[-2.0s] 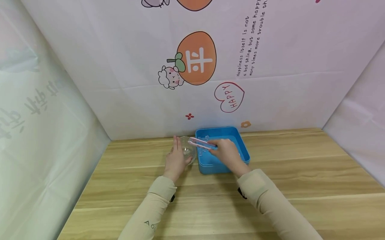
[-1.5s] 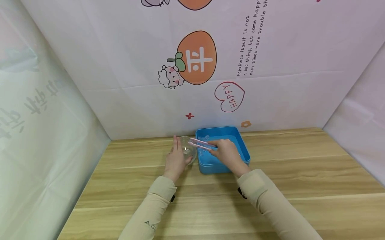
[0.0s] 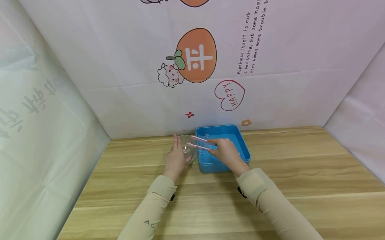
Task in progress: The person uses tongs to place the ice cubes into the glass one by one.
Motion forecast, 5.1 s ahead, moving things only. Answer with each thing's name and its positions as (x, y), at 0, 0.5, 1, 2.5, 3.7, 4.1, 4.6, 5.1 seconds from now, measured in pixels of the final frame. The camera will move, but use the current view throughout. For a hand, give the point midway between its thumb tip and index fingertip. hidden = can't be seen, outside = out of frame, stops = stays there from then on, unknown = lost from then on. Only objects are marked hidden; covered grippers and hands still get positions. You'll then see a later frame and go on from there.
pink plastic tongs: (203, 143) (212, 139) (218, 146) (219, 149) (221, 147) (220, 142) (211, 138) (204, 143)
clear ice cube: hidden hidden hidden (207, 147) (211, 144) (208, 136) (199, 133) (190, 139)
right hand: (211, 147) (219, 142) (227, 148) (227, 151) (229, 149) (228, 144) (219, 141) (212, 146)

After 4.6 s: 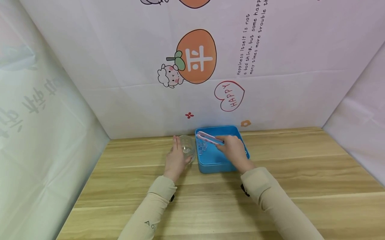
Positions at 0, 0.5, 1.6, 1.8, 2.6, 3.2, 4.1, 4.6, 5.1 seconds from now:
pink plastic tongs: (211, 139) (203, 143) (202, 144) (203, 144) (202, 145) (210, 140) (213, 152) stops
clear ice cube: (199, 134) (190, 139) (189, 142) hidden hidden hidden hidden hidden hidden
right hand: (219, 142) (212, 147) (210, 148) (210, 148) (210, 148) (217, 144) (220, 154) stops

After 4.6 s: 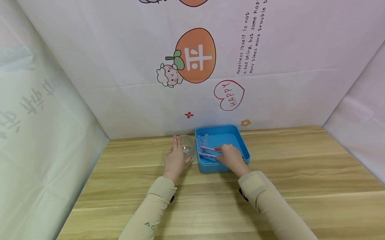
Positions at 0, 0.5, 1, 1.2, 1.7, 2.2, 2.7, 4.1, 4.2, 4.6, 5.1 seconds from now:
pink plastic tongs: (211, 153) (211, 153) (211, 153) (212, 152) (216, 149) (216, 145) (209, 138) (202, 145) (202, 145) (206, 142) (215, 147)
clear ice cube: (201, 151) (201, 151) (200, 151) (201, 151) (203, 147) (204, 142) (196, 133) hidden hidden hidden hidden
right hand: (219, 155) (219, 154) (219, 154) (220, 154) (223, 152) (224, 147) (218, 142) (210, 148) (210, 148) (213, 145) (223, 149)

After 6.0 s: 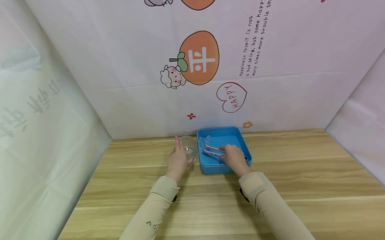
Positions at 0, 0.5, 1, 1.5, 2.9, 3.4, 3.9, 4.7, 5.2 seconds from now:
pink plastic tongs: (216, 151) (216, 151) (219, 146) (220, 141) (204, 145) stops
clear ice cube: (205, 149) (205, 149) (208, 142) (209, 137) (192, 142) (192, 142) (191, 142) hidden hidden
right hand: (223, 153) (224, 154) (228, 149) (228, 145) (212, 149) stops

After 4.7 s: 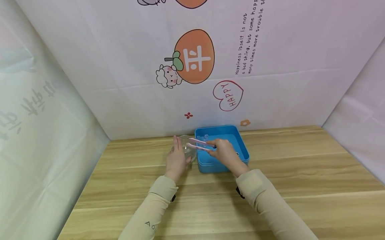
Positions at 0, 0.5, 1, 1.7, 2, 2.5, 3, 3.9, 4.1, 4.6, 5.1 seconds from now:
pink plastic tongs: (202, 145) (202, 145) (207, 140) (214, 142) (215, 146) (214, 147) (214, 147) (214, 148) (214, 148) (215, 147) (218, 145)
right hand: (210, 148) (210, 147) (214, 144) (222, 145) (223, 148) (223, 149) (222, 148) (221, 149) (222, 149) (222, 149) (225, 147)

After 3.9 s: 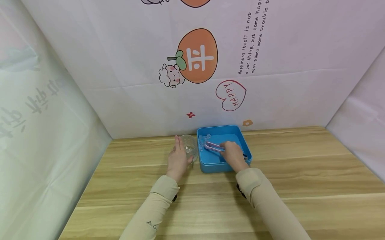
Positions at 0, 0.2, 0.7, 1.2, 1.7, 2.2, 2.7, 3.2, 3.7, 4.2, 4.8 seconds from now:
pink plastic tongs: (217, 148) (217, 148) (217, 147) (220, 145) (220, 141) (218, 136) (209, 136) (204, 139) (202, 142) stops
clear ice cube: (206, 145) (206, 145) (206, 143) (209, 142) (209, 137) (206, 131) (195, 131) (190, 135) (188, 139) stops
right hand: (224, 149) (224, 149) (225, 149) (227, 147) (228, 144) (226, 139) (216, 139) (211, 142) (210, 145) stops

